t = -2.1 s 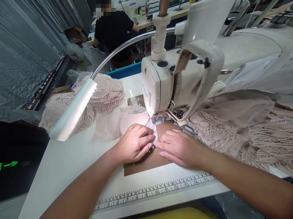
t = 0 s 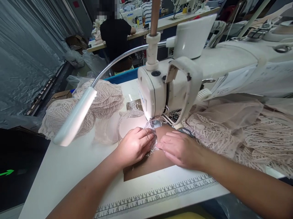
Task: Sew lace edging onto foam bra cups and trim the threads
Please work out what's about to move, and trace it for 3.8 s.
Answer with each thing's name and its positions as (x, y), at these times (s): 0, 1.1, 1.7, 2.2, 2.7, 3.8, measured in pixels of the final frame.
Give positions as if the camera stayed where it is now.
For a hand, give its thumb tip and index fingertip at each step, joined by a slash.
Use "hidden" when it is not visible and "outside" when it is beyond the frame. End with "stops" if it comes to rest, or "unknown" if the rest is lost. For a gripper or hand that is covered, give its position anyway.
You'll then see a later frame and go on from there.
pale pink foam bra cup piece with lace: (135, 129) (133, 125) (131, 123) (129, 123) (141, 144) (139, 142)
left hand: (152, 144)/(156, 137) (148, 140)/(154, 132) (145, 136)/(153, 129) (146, 136)/(148, 125) (149, 142)/(151, 137) (153, 147)/(155, 134)
right hand: (165, 149)/(161, 150) (166, 143)/(156, 142) (163, 135)/(155, 132) (163, 134)/(155, 131) (164, 133)/(157, 132) (163, 143)/(157, 143)

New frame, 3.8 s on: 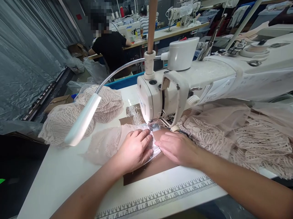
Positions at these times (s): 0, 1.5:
pale pink foam bra cup piece with lace: (138, 145) (135, 138)

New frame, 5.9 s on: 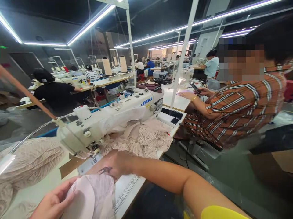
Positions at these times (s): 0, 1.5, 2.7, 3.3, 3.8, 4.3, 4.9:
pale pink foam bra cup piece with lace: (87, 196) (80, 213) (82, 216) (80, 218) outside outside (88, 213)
small metal thread snips: (105, 170) (96, 169) (97, 177) (90, 180) (90, 182) (91, 181) (97, 174)
left hand: (80, 190)/(85, 180) (84, 185)/(87, 187) (84, 189)/(90, 186) (85, 188)/(81, 199) (87, 190)/(77, 203) (89, 190)/(73, 203) (72, 202)/(79, 187)
right hand: (103, 174)/(109, 171) (89, 174)/(100, 175) (89, 170)/(89, 177) (87, 185)/(89, 185) (87, 188)/(87, 187) (86, 187)/(88, 188) (92, 183)/(96, 184)

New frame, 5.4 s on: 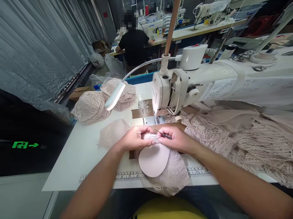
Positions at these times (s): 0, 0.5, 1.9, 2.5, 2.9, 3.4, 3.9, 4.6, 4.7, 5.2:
pale pink foam bra cup piece with lace: (154, 158) (153, 159) (158, 157) (159, 155) (159, 154) (158, 155) (158, 157) (160, 153) stops
left hand: (156, 144)/(154, 135) (159, 140)/(157, 142) (153, 141)/(148, 141) (157, 138)/(149, 142) (158, 137)/(149, 143) (159, 139)/(146, 145) (159, 140)/(147, 145) (153, 140)/(154, 137) (154, 140)/(154, 138) (151, 135)/(149, 128)
right hand: (159, 140)/(160, 141) (160, 138)/(156, 135) (162, 145)/(167, 144) (163, 130)/(158, 132) (162, 135)/(157, 133) (159, 136)/(158, 139) (158, 135)/(158, 138) (162, 136)/(164, 137) (160, 137)/(162, 136) (159, 136)/(161, 140)

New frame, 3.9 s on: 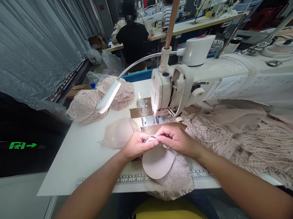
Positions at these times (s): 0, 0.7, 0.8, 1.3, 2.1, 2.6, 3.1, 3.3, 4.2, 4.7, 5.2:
pale pink foam bra cup piece with lace: (158, 161) (160, 156) (160, 157) (159, 157) (153, 155) (153, 154) (155, 154) (157, 157) stops
small metal thread snips: (161, 137) (168, 133) (168, 133) (167, 135) (163, 157) (164, 161) (169, 142) (168, 136) (167, 136) stops
left hand: (159, 142)/(146, 148) (153, 142)/(153, 139) (153, 143)/(153, 140) (150, 137)/(148, 130) (144, 137)/(139, 148) (144, 139)/(139, 149) (149, 142)/(148, 141) (149, 138)/(147, 144) (153, 141)/(151, 143) (155, 140)/(148, 141) (151, 134)/(147, 136)
right hand: (158, 137)/(157, 140) (161, 138)/(164, 139) (160, 139)/(161, 138) (159, 138)/(160, 142) (164, 147)/(162, 151) (165, 147)/(164, 154) (162, 142)/(163, 144) (159, 137)/(159, 139) (160, 139)/(160, 143) (156, 139)/(159, 144) (159, 140)/(159, 143)

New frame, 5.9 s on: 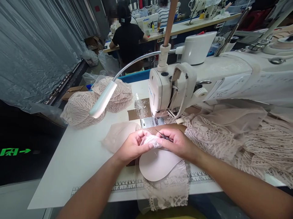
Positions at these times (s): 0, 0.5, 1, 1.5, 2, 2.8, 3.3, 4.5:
pale pink foam bra cup piece with lace: (158, 163) (158, 164) (158, 164) (158, 165) (158, 165) (158, 165) (156, 165) (159, 155)
small metal thread snips: (165, 137) (164, 138) (164, 137) (165, 139) (165, 139) (163, 136) (168, 150) (170, 136)
left hand: (155, 146)/(151, 139) (154, 140)/(150, 142) (156, 144)/(149, 140) (156, 143)/(152, 140) (152, 138)/(148, 143) (151, 137)/(149, 141) (152, 147)/(150, 149) (152, 198)/(154, 189)
right hand: (157, 139)/(162, 145) (157, 141)/(160, 145) (159, 141)/(155, 140) (156, 141)/(161, 146) (157, 143)/(162, 148) (158, 141)/(162, 148) (161, 150)/(158, 150) (160, 136)/(160, 136)

